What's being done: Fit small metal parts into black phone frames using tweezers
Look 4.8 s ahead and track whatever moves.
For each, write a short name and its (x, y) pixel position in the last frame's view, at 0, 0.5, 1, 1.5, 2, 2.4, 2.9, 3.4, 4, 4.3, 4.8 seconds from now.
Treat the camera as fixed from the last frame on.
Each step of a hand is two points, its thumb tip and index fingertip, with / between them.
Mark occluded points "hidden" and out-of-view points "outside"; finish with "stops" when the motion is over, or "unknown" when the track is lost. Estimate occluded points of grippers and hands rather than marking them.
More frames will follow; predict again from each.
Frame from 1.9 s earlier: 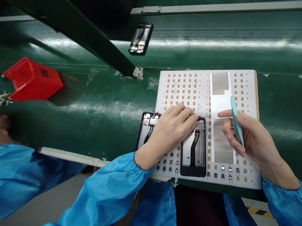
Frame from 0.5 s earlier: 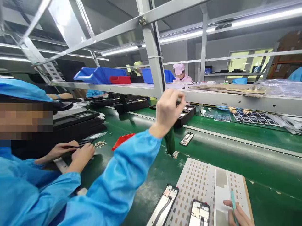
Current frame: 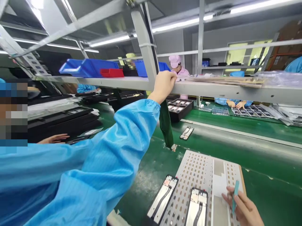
teal tweezers: (235, 196) (243, 193) (235, 190) outside outside outside outside (229, 218) (218, 191) (219, 192) (239, 196)
small metal part: hidden hidden hidden hidden hidden hidden outside (206, 204) (200, 188) (202, 188) hidden
left hand: (174, 75)/(176, 80) (192, 174)/(198, 170) (197, 206)/(202, 193) outside outside outside outside (192, 216)/(194, 221) (184, 183)/(187, 183) (193, 194)/(200, 189) (197, 195)/(204, 190)
right hand: (234, 192)/(228, 188) (239, 190)/(241, 195) (232, 189)/(231, 192) outside outside outside outside (216, 213)/(217, 209) (207, 186)/(211, 193) (208, 188)/(211, 193) (228, 190)/(231, 195)

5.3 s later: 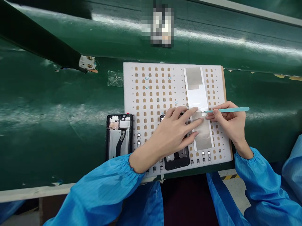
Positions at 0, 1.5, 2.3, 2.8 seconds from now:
teal tweezers: (226, 110) (200, 112) (199, 115) (197, 119)
left hand: (194, 131)/(201, 120) (164, 122)/(173, 114) stops
right hand: (212, 110)/(214, 111) (184, 115)/(187, 115) (183, 118)/(185, 118) (182, 120)/(182, 121)

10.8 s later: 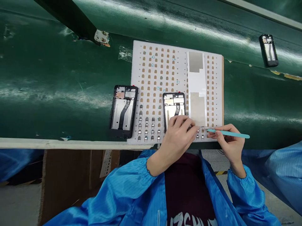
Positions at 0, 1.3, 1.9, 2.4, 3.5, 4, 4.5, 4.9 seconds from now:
teal tweezers: (228, 133) (228, 131) (221, 132) (227, 133) (216, 104) (206, 96) (198, 92) (198, 94)
small metal part: hidden hidden hidden (202, 132) (181, 99) (176, 97) (175, 93) (174, 93)
left hand: (195, 129)/(197, 131) (193, 133)/(197, 134) (195, 130)/(198, 130) (196, 131)/(200, 130) (111, 110)/(121, 110) (71, 160)/(73, 166) unknown
right hand: (214, 131)/(215, 132) (215, 131)/(215, 130) (208, 132)/(209, 133) (214, 133)/(214, 133) (197, 105)/(199, 103) (189, 96)/(193, 97) (183, 91)/(188, 95) (183, 94)/(186, 95)

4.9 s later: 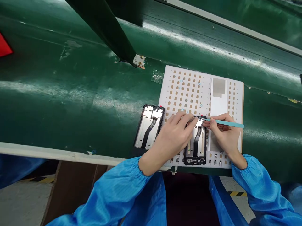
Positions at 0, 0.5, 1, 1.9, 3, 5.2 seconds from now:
teal tweezers: (224, 122) (243, 123) (244, 121) (247, 122) (223, 118) outside
left hand: (189, 127)/(197, 120) (190, 126)/(199, 119) (212, 134)/(222, 125) (212, 134)/(220, 124) (190, 122)/(198, 116) unknown
right hand: (209, 120)/(211, 121) (225, 119)/(226, 120) (232, 118)/(231, 119) (233, 119)/(233, 119) (209, 118)/(210, 119) (301, 160)/(291, 157)

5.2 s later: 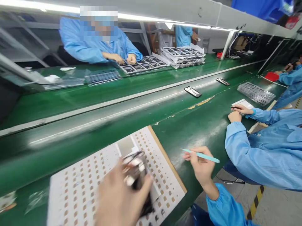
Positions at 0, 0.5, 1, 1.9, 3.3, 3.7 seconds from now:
teal tweezers: (201, 156) hidden hidden (160, 205) outside (100, 181)
black phone frame: outside outside outside (93, 218) (89, 223) (89, 223)
small metal part: hidden hidden hidden outside outside (79, 201)

